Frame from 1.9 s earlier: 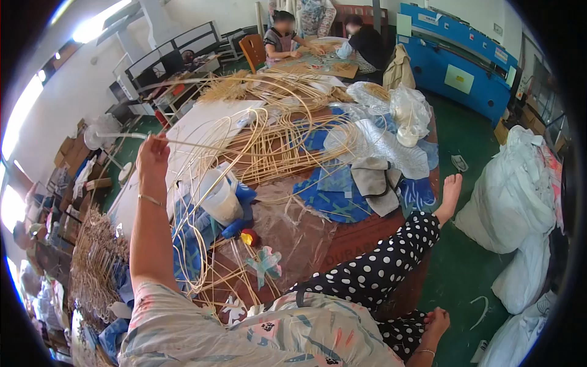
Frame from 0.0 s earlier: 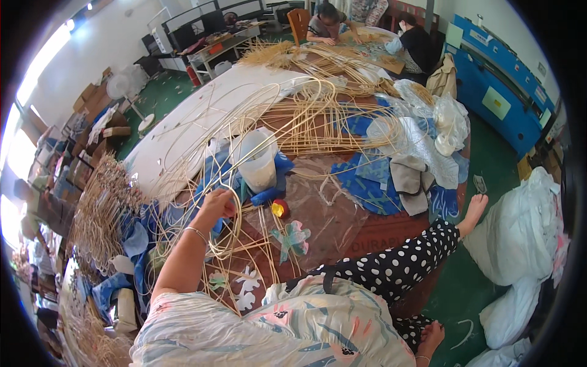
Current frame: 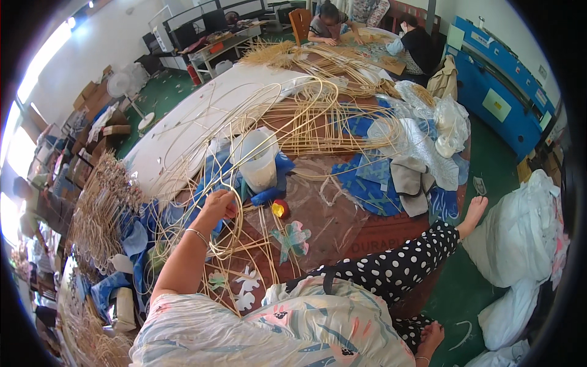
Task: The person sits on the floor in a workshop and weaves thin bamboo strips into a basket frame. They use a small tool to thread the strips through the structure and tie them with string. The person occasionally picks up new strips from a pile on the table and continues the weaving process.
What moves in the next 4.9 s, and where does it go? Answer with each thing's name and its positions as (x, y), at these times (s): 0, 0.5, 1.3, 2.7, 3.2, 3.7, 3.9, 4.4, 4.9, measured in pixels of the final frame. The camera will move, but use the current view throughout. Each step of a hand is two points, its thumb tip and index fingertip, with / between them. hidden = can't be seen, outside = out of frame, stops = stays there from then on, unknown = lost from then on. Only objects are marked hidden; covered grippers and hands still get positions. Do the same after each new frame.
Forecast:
bunch of oval bamboo frames: (246, 163) (241, 162) (242, 159) (242, 159) (242, 159) (236, 171) (238, 172) (236, 167) (247, 165)
left hand: (232, 192)/(234, 199) (193, 182)/(188, 182) (172, 155)/(169, 153) (199, 176)/(192, 170) (188, 166)/(188, 169) (185, 183)/(184, 183) (206, 208)/(205, 206) (202, 199)/(199, 197) (223, 205)/(221, 202)
right hand: (437, 320)/(435, 323) (438, 315)/(437, 317) (484, 279)/(482, 283) (462, 295)/(463, 298) (463, 294)/(465, 297) (462, 294)/(463, 297) stops

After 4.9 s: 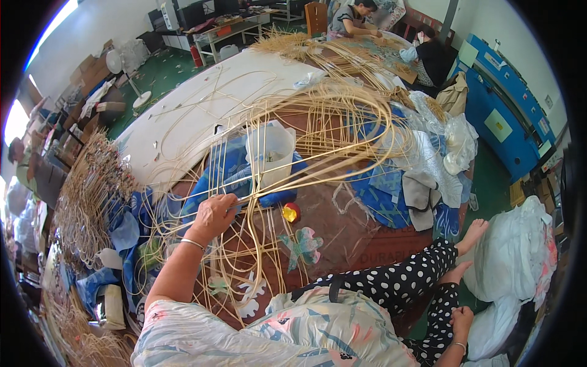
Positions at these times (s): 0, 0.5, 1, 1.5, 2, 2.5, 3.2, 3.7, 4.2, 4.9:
bunch of oval bamboo frames: (266, 165) (270, 162) (266, 134) (277, 147) (278, 100) (408, 114) (449, 221) (419, 245) (393, 242) (427, 217)
left hand: (235, 208)/(232, 204) (239, 202)/(235, 202) (232, 173)/(228, 171) (242, 183)/(237, 182) (242, 145)/(234, 149) (360, 153)/(361, 149) (403, 228)/(404, 229) (389, 251)/(394, 250) (327, 233)/(326, 215) (346, 216)/(343, 219)
right hand: (456, 311)/(456, 314) (454, 310)/(454, 315) (452, 311)/(453, 315) (450, 313)/(451, 316) (455, 317)/(453, 319) (472, 337)/(469, 334) (497, 341)/(501, 334) (462, 345)/(461, 348) (445, 347)/(445, 349) (466, 337)/(466, 339)

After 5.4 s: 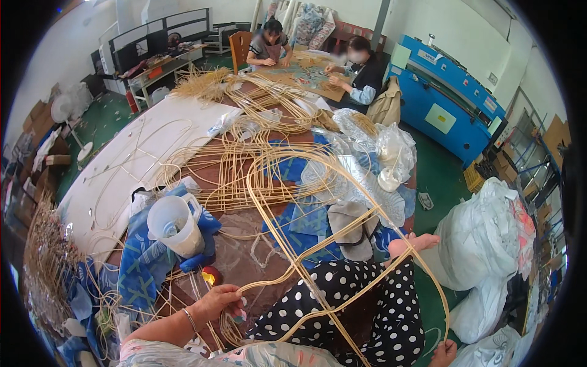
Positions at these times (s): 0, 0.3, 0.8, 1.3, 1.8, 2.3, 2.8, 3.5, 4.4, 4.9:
bunch of oval bamboo frames: (339, 248) (333, 235) (337, 245) (331, 244) (343, 247) (354, 182) (297, 141) (245, 116) (279, 115) (272, 103)
left hand: (240, 292)/(244, 295) (233, 284)/(237, 287) (246, 285)/(244, 279) (282, 197)/(282, 168) (382, 202)/(393, 183) (370, 91)/(345, 79) (246, 152)/(235, 169) (188, 119)/(192, 132) (224, 133)/(230, 143) (273, 206)/(266, 202)
right hand: (443, 342)/(443, 342) (444, 330)/(445, 332) (446, 335)/(447, 336) (444, 336)/(445, 339) (449, 346)/(450, 347) (467, 346)/(469, 341) (420, 329)/(426, 328) stops

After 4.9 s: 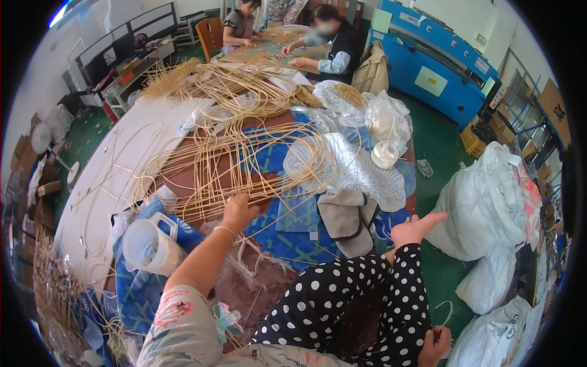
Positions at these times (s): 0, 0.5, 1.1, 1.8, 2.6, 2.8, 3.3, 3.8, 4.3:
single oval bamboo frame: (234, 174) (250, 186) (335, 195) (399, 284) (396, 269) (379, 269) (371, 266) (368, 266) (378, 271)
small purple-handled snips: hidden hidden hidden (438, 331) (420, 322) (417, 324) (417, 321) (410, 320) (412, 328)
left hand: (255, 205)/(247, 202) (278, 250)/(271, 253) (294, 305)/(292, 304) (290, 351)/(292, 349) (294, 352)/(292, 351) (297, 351)/(293, 348) (300, 349)/(303, 343) (304, 351)/(303, 344) (305, 350)/(297, 346)
right hand: (430, 330)/(434, 329) (430, 329)/(434, 327) (430, 325)/(433, 322) (446, 315)/(443, 315) (422, 312)/(424, 310) (419, 311)/(421, 311) (419, 312)/(421, 309) (412, 309)/(411, 308) (418, 313)/(415, 315)

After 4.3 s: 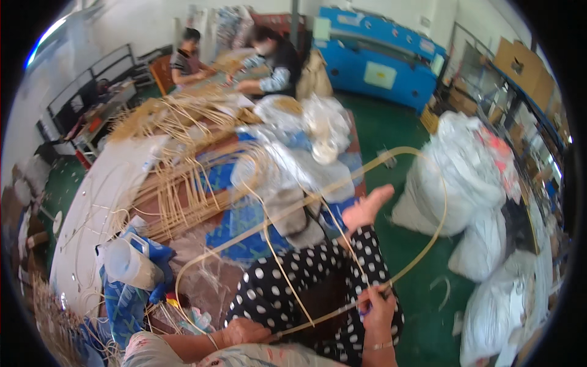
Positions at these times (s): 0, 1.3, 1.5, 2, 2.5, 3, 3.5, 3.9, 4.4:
single oval bamboo frame: (316, 252) (350, 246) (349, 234) (403, 200) (359, 268) (225, 337) outside outside outside
small purple-handled snips: (371, 303) (408, 319) (413, 322) (370, 321) (425, 354) (400, 366) outside outside (411, 349)
left hand: (269, 340)/(260, 337) (326, 339)/(328, 331) (334, 344)/(330, 335) (440, 266)/(435, 264) outside/(395, 362) outside outside outside outside
right hand: (373, 286)/(372, 288) (404, 304)/(400, 301) (402, 314)/(400, 301) (344, 323)/(348, 298) (415, 331)/(426, 335) (393, 345)/(400, 354) outside outside (401, 344)/(406, 339)

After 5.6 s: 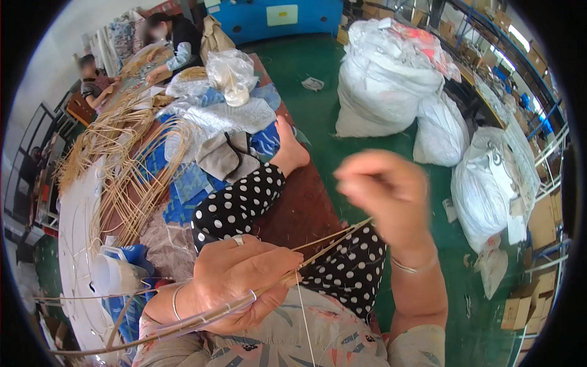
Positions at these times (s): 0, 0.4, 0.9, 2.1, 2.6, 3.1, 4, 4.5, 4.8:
single oval bamboo frame: (216, 298) (198, 221) (190, 168) (242, 278) (203, 285) (241, 324) (186, 231) (185, 214) (185, 214)
small purple-handled snips: (342, 243) (394, 295) (444, 346) (352, 323) (318, 240) (336, 243) (373, 250) (338, 207) (334, 207)
thin white string: (305, 317) (276, 295) (266, 291) (311, 355) (282, 295) outside (293, 289) (312, 289) (307, 289)
left hand: (292, 277)/(300, 260) (186, 220)/(186, 199) (134, 181)/(131, 159) (297, 312)/(296, 308) (265, 217)/(265, 208) (290, 350)/(277, 359) (291, 211)/(295, 195) (296, 210)/(308, 196) (297, 208)/(307, 195)
right hand: (344, 197)/(344, 196) outside (435, 365)/(421, 358) (285, 307)/(298, 291) (276, 237)/(285, 238) outside (333, 252)/(361, 215) (338, 210)/(348, 189) (332, 212)/(342, 194)

